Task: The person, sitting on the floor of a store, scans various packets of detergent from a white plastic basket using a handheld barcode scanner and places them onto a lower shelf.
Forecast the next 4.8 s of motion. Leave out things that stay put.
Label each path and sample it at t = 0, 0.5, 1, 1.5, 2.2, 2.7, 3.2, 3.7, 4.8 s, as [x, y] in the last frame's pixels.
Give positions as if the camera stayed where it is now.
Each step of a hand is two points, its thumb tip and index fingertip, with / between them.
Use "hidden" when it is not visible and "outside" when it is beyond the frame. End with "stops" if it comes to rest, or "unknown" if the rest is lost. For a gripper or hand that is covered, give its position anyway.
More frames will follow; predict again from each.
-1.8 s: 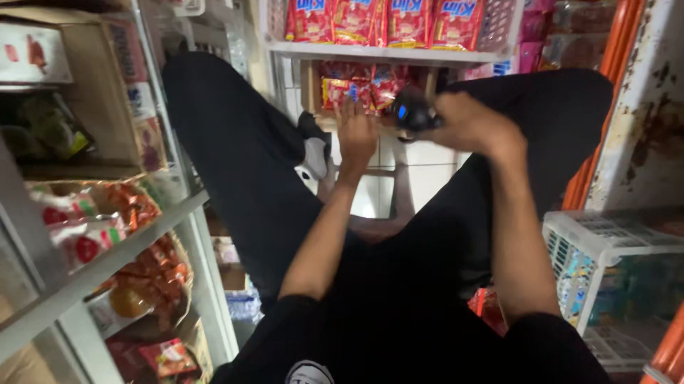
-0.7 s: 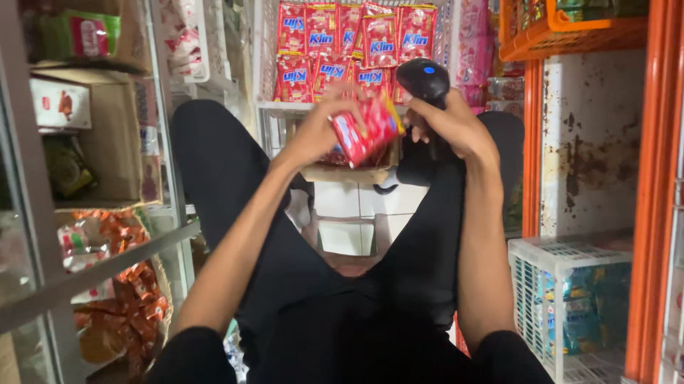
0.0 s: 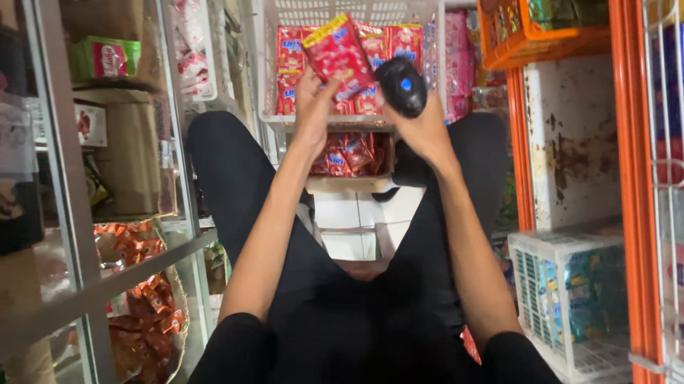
black handheld barcode scanner: [403, 86] [362, 121] [367, 119] [420, 76] [469, 53] [470, 53] [465, 50] [473, 54] [425, 105]
red Klin detergent packet: [339, 58] [322, 57] [324, 59] [386, 133] [381, 54] stops
left hand: [349, 76]/[339, 57] [317, 67]/[314, 53] [319, 65]/[317, 54] [379, 104]/[398, 114] [379, 90]/[368, 71] [391, 54]/[390, 26] [384, 53]/[368, 33] [396, 72]/[398, 27] [356, 139]/[342, 128]
right hand: [381, 105]/[385, 89] [350, 141]/[355, 132] [361, 139]/[367, 133] [397, 99]/[403, 84] [443, 64]/[450, 63] [442, 62]/[447, 65] [437, 60]/[440, 60] [444, 67]/[447, 69] [407, 123]/[411, 119]

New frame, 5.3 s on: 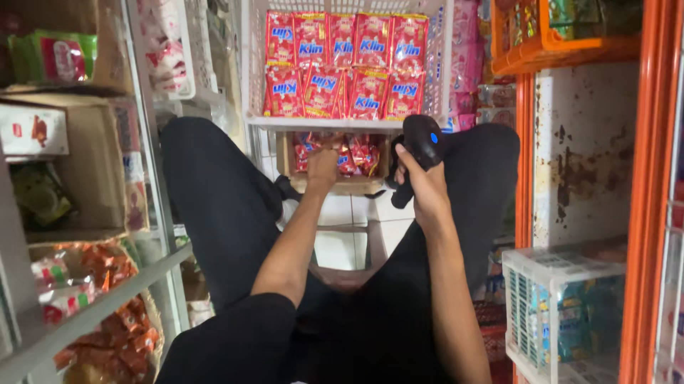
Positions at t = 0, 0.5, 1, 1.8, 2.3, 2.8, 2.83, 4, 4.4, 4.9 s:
black handheld barcode scanner: [420, 144] [403, 167] [419, 166] [425, 165] [439, 71] [455, 47] [456, 45] [456, 33] [453, 28] [451, 35]
red Klin detergent packet: hidden [341, 174] [371, 112] [385, 129] [383, 108] [351, 41] [351, 41] [343, 38] stops
left hand: [329, 159]/[331, 139] [334, 180]/[337, 165] [373, 133]/[380, 122] [382, 132]/[392, 113] [385, 125]/[379, 68] [367, 43]/[338, 8] [366, 47]/[341, 12] [333, 103]/[318, 86] [349, 96]/[323, 66] [325, 97]/[322, 67]
right hand: [399, 150]/[403, 146] [379, 173]/[383, 180] [396, 161]/[407, 159] [416, 163]/[400, 146] [402, 94]/[409, 79] [427, 45]/[430, 37] [428, 46]/[431, 37] [424, 45]/[424, 42] [419, 45]/[423, 41] [420, 53]/[424, 44]

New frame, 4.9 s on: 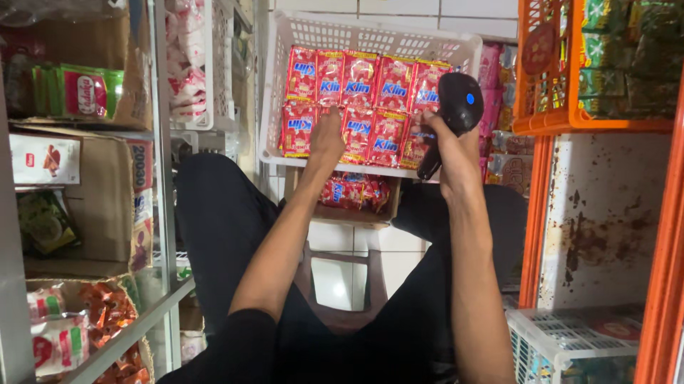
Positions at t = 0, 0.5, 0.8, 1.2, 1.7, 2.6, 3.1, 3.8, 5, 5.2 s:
black handheld barcode scanner: [458, 105] [458, 105] [478, 98] [441, 233] [416, 221] [380, 226] [398, 229] [453, 211] [444, 184] [441, 176]
red Klin detergent packet: hidden hidden hidden hidden [364, 217] [342, 175] [337, 171] [390, 216] [347, 134] [347, 134]
left hand: [331, 136]/[332, 107] [341, 135]/[332, 108] [368, 183]/[366, 180] [358, 199]/[352, 172] [347, 241]/[349, 224] [350, 172]/[348, 158] [344, 168]/[339, 145] [376, 199]/[383, 171] [375, 111]/[372, 88] [355, 184]/[353, 178]
right hand: [427, 118]/[432, 109] [425, 116]/[427, 112] [444, 107]/[456, 97] [410, 237]/[420, 236] [393, 226]/[403, 211] [351, 235]/[359, 234] [370, 234]/[376, 238] [412, 219]/[423, 213] [412, 193]/[417, 180] [406, 186]/[418, 166]

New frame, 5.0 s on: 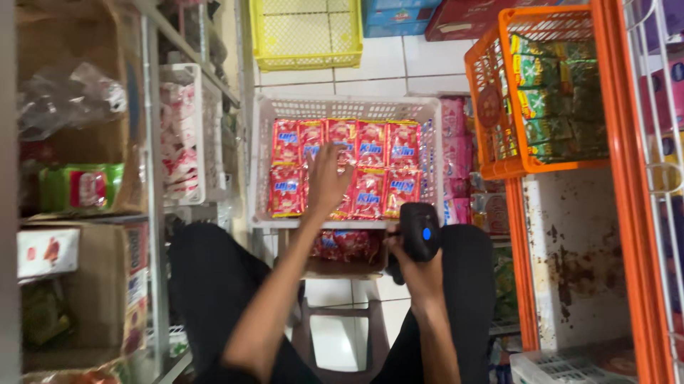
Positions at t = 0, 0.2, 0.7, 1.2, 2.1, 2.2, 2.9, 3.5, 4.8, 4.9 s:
black handheld barcode scanner: [419, 231] [415, 224] [426, 224] [418, 235] [383, 269] [369, 287] [373, 273] [372, 191] [411, 155] [412, 178]
red Klin detergent packet: hidden hidden hidden [355, 242] [339, 240] [314, 214] [331, 264] hidden [304, 149] [304, 149]
left hand: [351, 168]/[346, 148] [339, 236]/[336, 231] [364, 243]/[352, 242] [355, 248]/[350, 242] [337, 260]/[343, 247] [306, 236]/[326, 225] [337, 242]/[337, 271] [334, 188]/[323, 172] [318, 200]/[312, 188] [324, 229]/[318, 224]
right hand: [390, 243]/[394, 229] [384, 236]/[393, 216] [395, 236]/[404, 225] [388, 248]/[391, 244] [347, 280]/[359, 275] [351, 297]/[364, 286] [337, 292]/[349, 274] [359, 205]/[355, 193] [388, 173]/[390, 176] [385, 191]/[388, 187]

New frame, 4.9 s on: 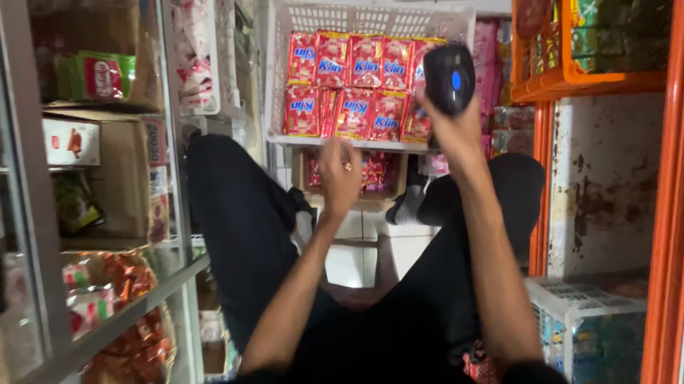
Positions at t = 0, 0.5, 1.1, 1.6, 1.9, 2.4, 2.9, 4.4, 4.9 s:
black handheld barcode scanner: [449, 80] [394, 213] [403, 206] [410, 222] [379, 250] [413, 241] [415, 108] [429, 83] [432, 78]
red Klin detergent packet: hidden hidden [369, 196] [362, 232] [353, 214] [367, 207] [359, 152] [302, 66] [302, 69]
left hand: [350, 142]/[343, 138] [358, 182]/[357, 161] [365, 203]/[362, 194] [366, 204]/[372, 198] [355, 180]/[364, 176] [370, 180]/[380, 176] [370, 151]/[370, 119] [317, 89]/[317, 55] [333, 132]/[300, 99]
right hand: [419, 95]/[421, 92] [377, 220]/[376, 219] [377, 217]/[389, 211] [382, 226]/[391, 216] [357, 255]/[367, 249] [385, 239]/[385, 228] [375, 129]/[382, 115] [399, 102]/[405, 89] [404, 99]/[407, 88]

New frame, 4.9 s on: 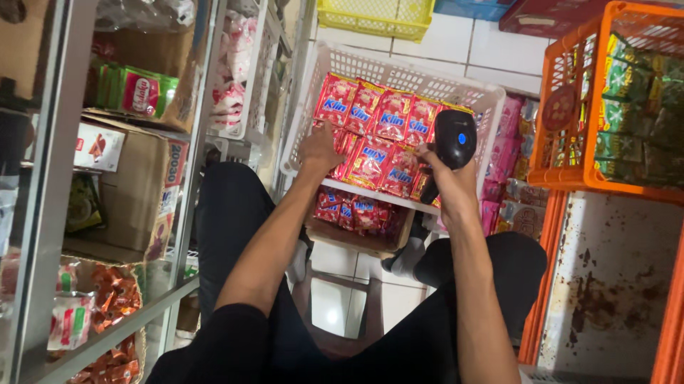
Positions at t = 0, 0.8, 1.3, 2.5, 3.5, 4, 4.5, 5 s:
black handheld barcode scanner: [454, 139] [456, 135] [455, 135] [459, 153] [394, 247] [360, 253] [382, 306] [384, 306]
red Klin detergent packet: hidden hidden hidden hidden [339, 191] [332, 243] [343, 242] [343, 257]
left hand: [347, 160]/[324, 122] [352, 150]/[331, 114] [352, 160]/[350, 151] [363, 171]/[366, 149] [339, 191]/[328, 182] [330, 222]/[321, 207] [347, 245]/[353, 228] [353, 263]/[362, 238]
right hand: [425, 151]/[429, 141] [425, 147]/[433, 138] [425, 146]/[429, 138] [429, 164]/[437, 161] [372, 254]/[376, 257] [334, 257]/[352, 252] [356, 307]/[367, 297] [351, 303]/[353, 318]

